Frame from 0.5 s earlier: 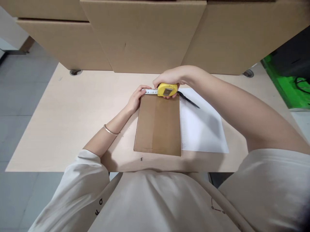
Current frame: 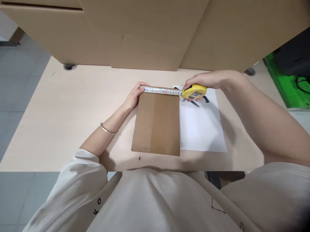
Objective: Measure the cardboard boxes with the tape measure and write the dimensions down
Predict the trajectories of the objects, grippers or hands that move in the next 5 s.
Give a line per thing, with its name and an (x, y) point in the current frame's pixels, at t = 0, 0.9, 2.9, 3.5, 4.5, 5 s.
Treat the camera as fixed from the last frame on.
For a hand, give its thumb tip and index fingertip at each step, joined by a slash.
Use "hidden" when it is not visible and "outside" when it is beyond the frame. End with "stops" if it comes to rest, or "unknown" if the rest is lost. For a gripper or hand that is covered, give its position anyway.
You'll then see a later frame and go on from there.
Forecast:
yellow tape measure: (194, 92) (192, 93) (177, 105) (191, 105) (202, 107) (204, 112)
left hand: (146, 85)/(147, 87) (146, 84)/(148, 84) (122, 98)/(131, 100) (126, 100)/(131, 101) (127, 99)/(131, 100) (120, 124)/(127, 98)
right hand: (178, 90)/(185, 94) (174, 93)/(181, 97) (157, 105)/(170, 107) (176, 103)/(188, 110) (182, 107)/(195, 110) (190, 109)/(193, 115)

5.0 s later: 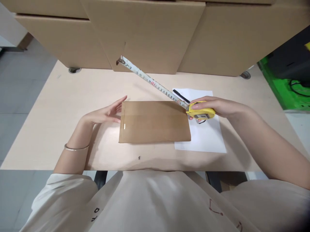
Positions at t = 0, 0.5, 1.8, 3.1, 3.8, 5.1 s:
yellow tape measure: (201, 111) (176, 86) (169, 100) stops
black pen: (183, 98) (183, 98) (183, 98) (206, 89) stops
left hand: (120, 124)/(128, 99) (130, 142)/(130, 121) (158, 159)/(162, 150) (188, 143)/(179, 139) (188, 142)/(179, 139) (186, 140)/(179, 139)
right hand: (187, 108)/(190, 115) (158, 84)/(166, 86) (174, 88)/(179, 78) (183, 93)/(191, 93) (184, 95)/(191, 94) (186, 96)/(191, 96)

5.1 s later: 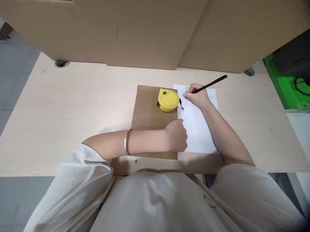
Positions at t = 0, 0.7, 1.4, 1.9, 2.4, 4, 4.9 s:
small brown cardboard box: (155, 120) (155, 120) (155, 120) (155, 120) (145, 122) (156, 126) (156, 127)
yellow tape measure: (168, 100) (168, 100) (167, 98) (181, 109) hidden (194, 75) (185, 78)
black pen: (207, 86) (201, 78) (205, 98) stops
left hand: (185, 142)/(177, 140) (184, 142)/(178, 139) (192, 148)/(189, 141) (132, 115)/(132, 108) (129, 115)/(124, 89) (141, 67)/(138, 84) (145, 68)/(152, 76)
right hand: (185, 94)/(192, 94) (188, 92)/(194, 94) (157, 108)/(165, 87) (169, 113)/(175, 104) unknown

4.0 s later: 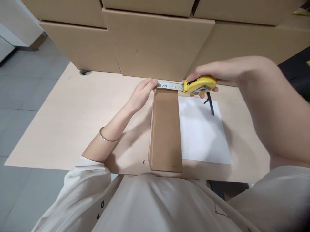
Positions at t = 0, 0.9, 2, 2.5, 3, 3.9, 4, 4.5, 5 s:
small brown cardboard box: (166, 128) (166, 128) (145, 123) (154, 127) (161, 130) stops
yellow tape measure: (200, 86) (193, 87) (180, 112) (189, 115) (176, 99) (179, 101) (191, 101) (194, 104) (195, 104)
left hand: (156, 77)/(152, 91) (160, 78)/(164, 85) (137, 99)/(139, 90) unknown
right hand: (184, 76)/(189, 83) (172, 86)/(177, 88) (177, 102)/(174, 106) (177, 107)/(180, 113) (158, 96)/(168, 97) (168, 98)/(175, 101) (176, 98)/(181, 104) (178, 102)/(187, 107) (178, 102)/(185, 106)

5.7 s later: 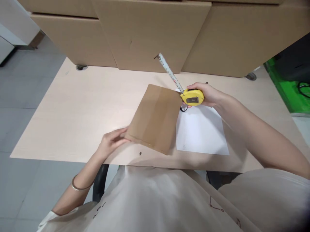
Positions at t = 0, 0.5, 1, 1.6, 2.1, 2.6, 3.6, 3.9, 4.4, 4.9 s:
yellow tape measure: (193, 97) (203, 144) (189, 109) (182, 103) (201, 106) (202, 108) (190, 99) (169, 84) (157, 100) (161, 101)
black pen: (207, 84) (207, 84) (207, 84) (207, 84) (207, 84) (207, 84) (207, 84) (207, 84) (207, 84) (209, 93)
left hand: (129, 139)/(129, 126) (127, 104)/(129, 96) (120, 93)/(134, 95) (129, 97)/(134, 98) (128, 96)/(134, 98) (126, 94)/(134, 95) (131, 133)/(130, 108) (149, 145)/(140, 118) (150, 147)/(144, 124) (140, 109)/(137, 99)
right hand: (184, 89)/(184, 96) (191, 130)/(189, 140) (169, 107)/(184, 115) (169, 99)/(180, 105) (187, 104)/(193, 111) (186, 103)/(192, 109) (182, 90)/(185, 93) (157, 77)/(163, 81) (147, 108)/(146, 95) (209, 98)/(214, 99)

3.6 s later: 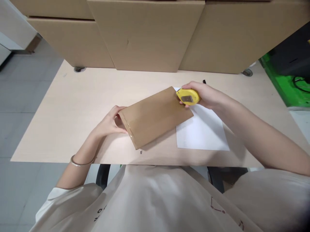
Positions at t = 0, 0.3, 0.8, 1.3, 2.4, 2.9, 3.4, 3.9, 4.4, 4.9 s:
yellow tape measure: (188, 97) (167, 82) (155, 99) (159, 100) stops
black pen: (204, 82) (204, 82) (204, 82) (206, 90) stops
left hand: (131, 132)/(129, 108) (149, 143)/(140, 118) (150, 146)/(143, 123) (139, 108)/(136, 99) (139, 110)/(141, 101) stops
right hand: (179, 88)/(182, 91) (155, 76)/(160, 80) (145, 107)/(144, 94) (206, 95)/(212, 97) (183, 100)/(191, 99) (186, 101)/(192, 99) (183, 97)/(193, 97) (184, 99)/(193, 100) (186, 98)/(196, 100) (184, 98)/(193, 101)

